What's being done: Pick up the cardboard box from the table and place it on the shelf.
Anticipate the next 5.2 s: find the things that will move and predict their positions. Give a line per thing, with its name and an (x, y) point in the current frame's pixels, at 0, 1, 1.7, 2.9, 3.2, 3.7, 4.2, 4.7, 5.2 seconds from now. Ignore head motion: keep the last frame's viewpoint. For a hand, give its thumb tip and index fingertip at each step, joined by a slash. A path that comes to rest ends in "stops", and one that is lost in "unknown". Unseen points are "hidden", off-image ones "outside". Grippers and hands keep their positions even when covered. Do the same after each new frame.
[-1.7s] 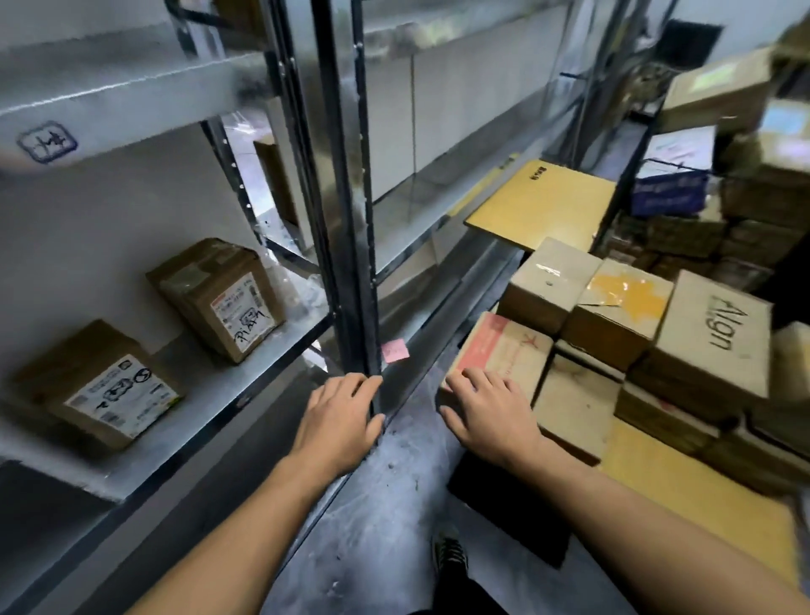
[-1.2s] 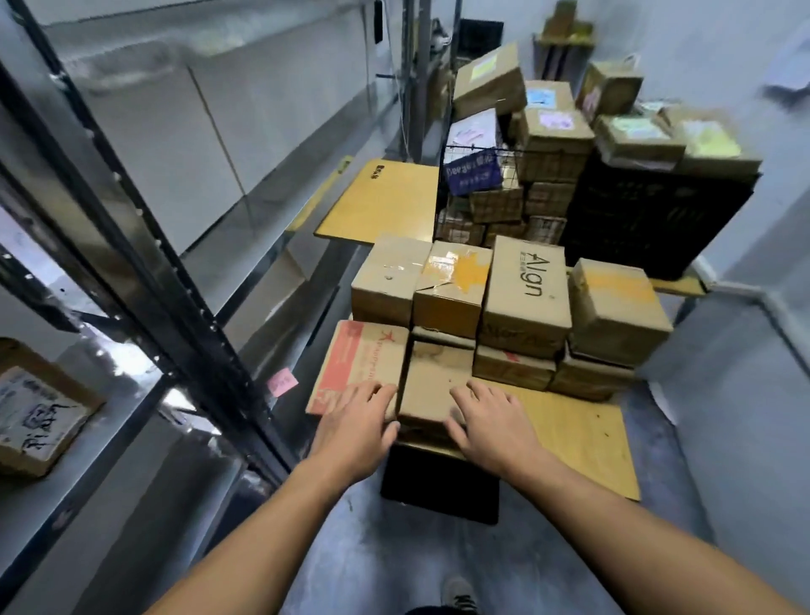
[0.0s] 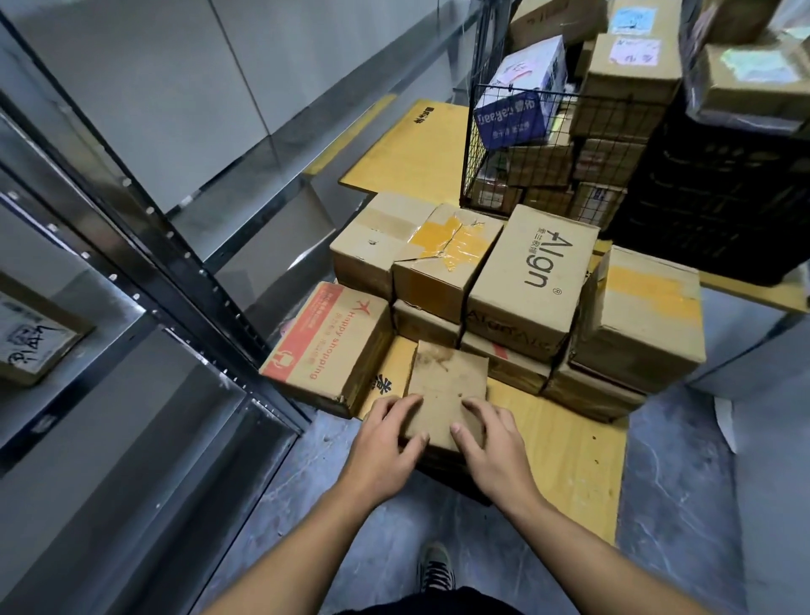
small plain cardboard box: (445, 396) (156, 488) outside hidden hidden hidden hidden hidden hidden
left hand: (425, 432)/(419, 394) (134, 569)/(88, 502) outside unknown
right hand: (454, 425)/(461, 398) (167, 537)/(207, 460) outside unknown

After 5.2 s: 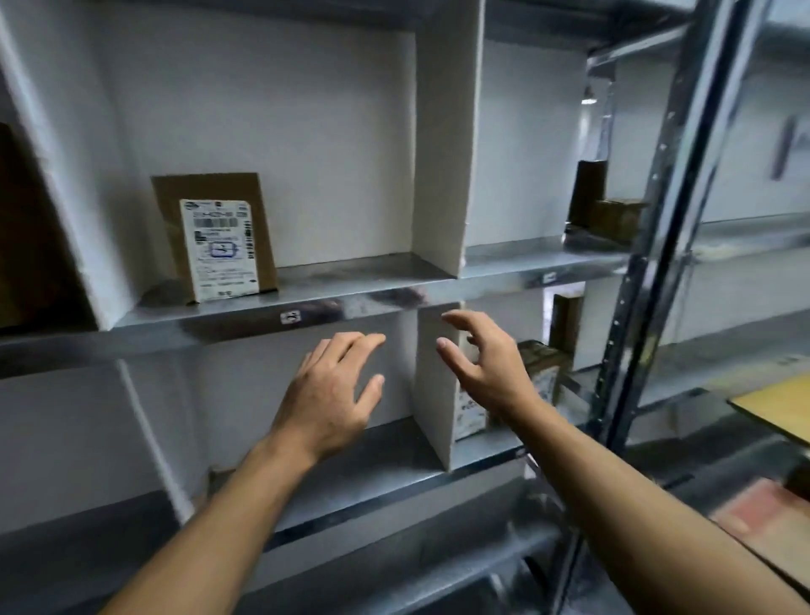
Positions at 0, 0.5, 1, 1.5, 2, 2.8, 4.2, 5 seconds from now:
cardboard box with red stripe: (766, 526) (766, 526) (766, 526) (809, 551) outside outside outside (630, 422)
left hand: (378, 378)/(377, 339) (755, 506)/(740, 461) outside (787, 539)/(777, 517) (789, 541)/(783, 518) outside outside/(776, 475) (657, 490)/(619, 439)
right hand: (437, 341)/(441, 321) outside outside outside outside outside outside (699, 486)/(723, 431)

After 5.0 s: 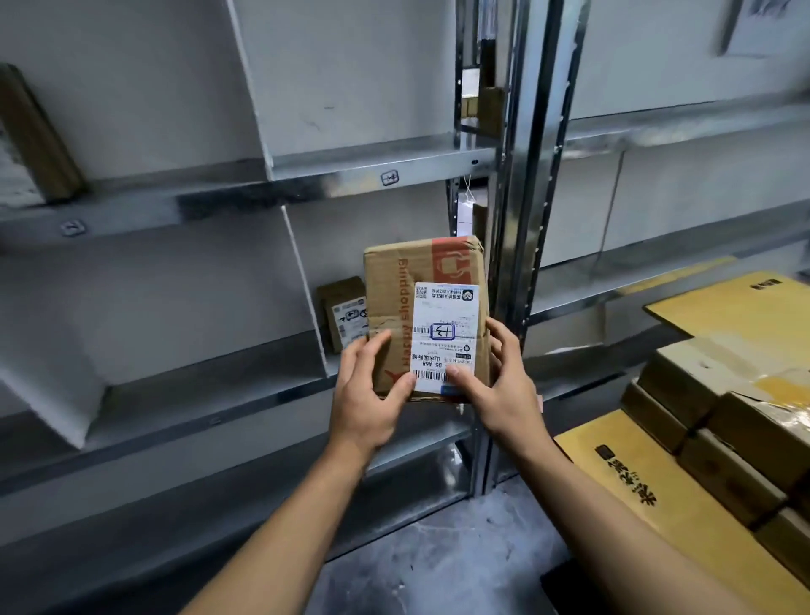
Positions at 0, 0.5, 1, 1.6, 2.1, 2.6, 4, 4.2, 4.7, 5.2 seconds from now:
cardboard box with red stripe: (427, 317) (293, 291) (159, 193) (75, 73) (132, 88) (149, 110) (146, 116) stops
left hand: (412, 374)/(389, 331) (242, 368)/(220, 315) (31, 310)/outside outside (8, 214)/outside (28, 210)/(3, 165) (185, 394)/(186, 356) (272, 422)/(277, 383) (572, 472)/(576, 430) outside
right hand: (446, 368)/(481, 319) (288, 353)/(335, 301) (144, 269)/(194, 202) (65, 134)/(96, 57) (133, 122)/(154, 69) (155, 144)/(172, 85) (269, 396)/(281, 362) (347, 432)/(363, 401) (664, 528)/(683, 494) outside

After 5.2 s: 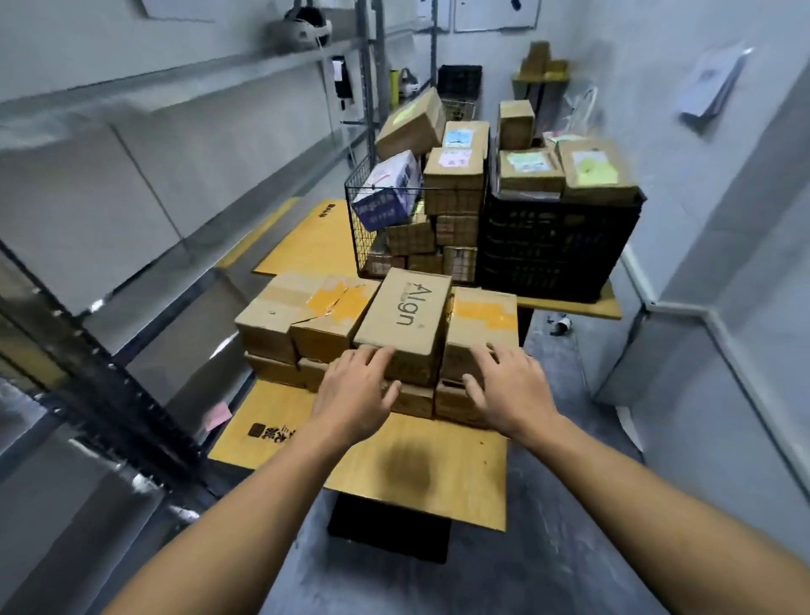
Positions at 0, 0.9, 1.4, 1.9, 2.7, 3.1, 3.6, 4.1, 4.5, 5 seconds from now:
cardboard box with orange tape band: (481, 330) (492, 325) (551, 322) (586, 352) (561, 352) (469, 376) (160, 609) hidden hidden hidden
left hand: (401, 375)/(392, 340) (480, 328)/(475, 308) (520, 339)/(507, 310) (590, 380)/(554, 335) (549, 390)/(522, 349) (464, 424)/(430, 384) outside unknown
right hand: (464, 375)/(472, 350) (517, 329)/(521, 319) (592, 344)/(596, 323) (626, 375)/(601, 366) (614, 382)/(616, 347) (514, 406)/(504, 357) outside/(229, 504) unknown

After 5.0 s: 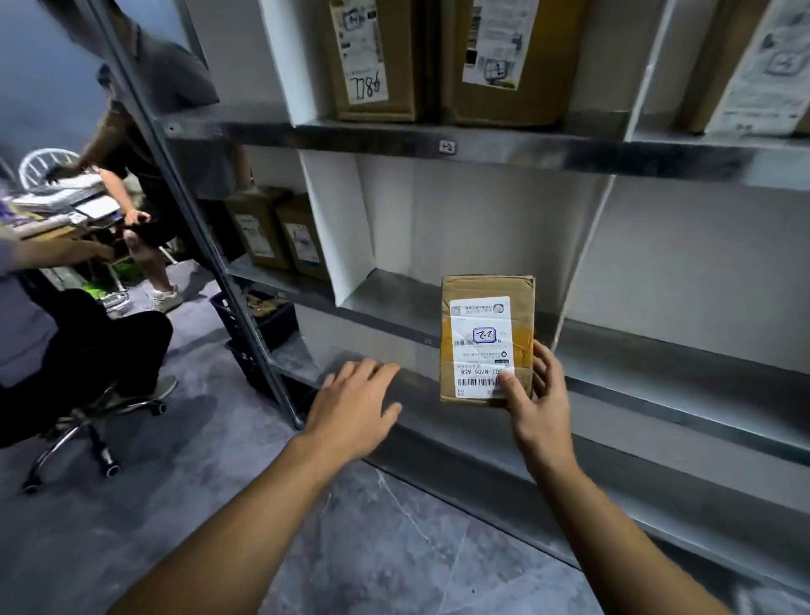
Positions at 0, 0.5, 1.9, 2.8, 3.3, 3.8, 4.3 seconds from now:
cardboard box with orange tape band: (487, 339) (384, 264) (379, 237) (377, 245) hidden hidden hidden
left hand: (401, 398)/(396, 357) (342, 328)/(345, 300) (340, 284)/(351, 268) (438, 360)/(457, 345) outside outside unknown
right hand: (504, 369)/(529, 340) (416, 303)/(438, 282) (401, 286)/(423, 270) (472, 397)/(494, 408) outside unknown

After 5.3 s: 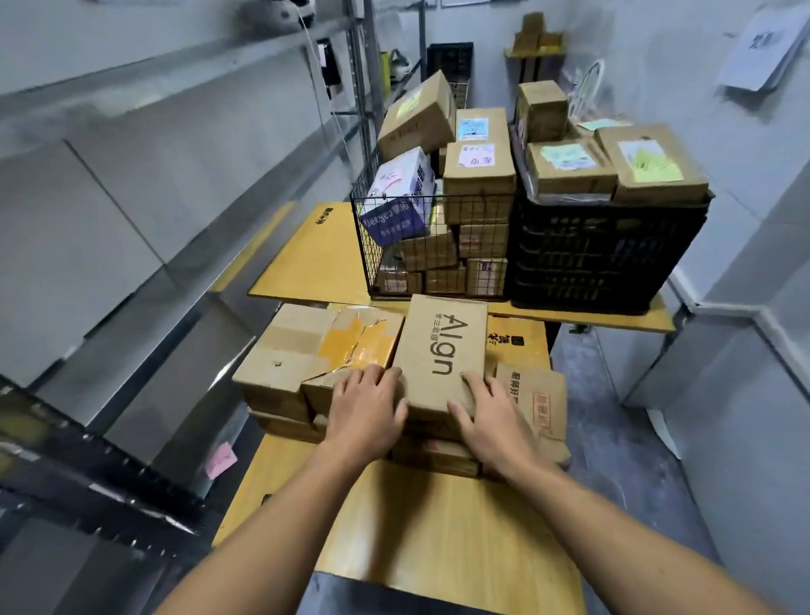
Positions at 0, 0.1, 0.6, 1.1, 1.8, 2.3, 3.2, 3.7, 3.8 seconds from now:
Algn cardboard box: (442, 358) (442, 358) (451, 361) (462, 327) (474, 320) (460, 320) (91, 520) hidden hidden
left hand: (408, 394)/(398, 365) (408, 394)/(398, 368) (421, 394)/(411, 365) (406, 370)/(398, 342) (437, 376)/(417, 333) (423, 386)/(403, 344) outside unknown
right hand: (452, 396)/(464, 369) (452, 396)/(464, 370) (475, 399)/(480, 375) (510, 390)/(516, 354) (476, 378)/(494, 345) (517, 387)/(525, 348) outside/(149, 554) unknown

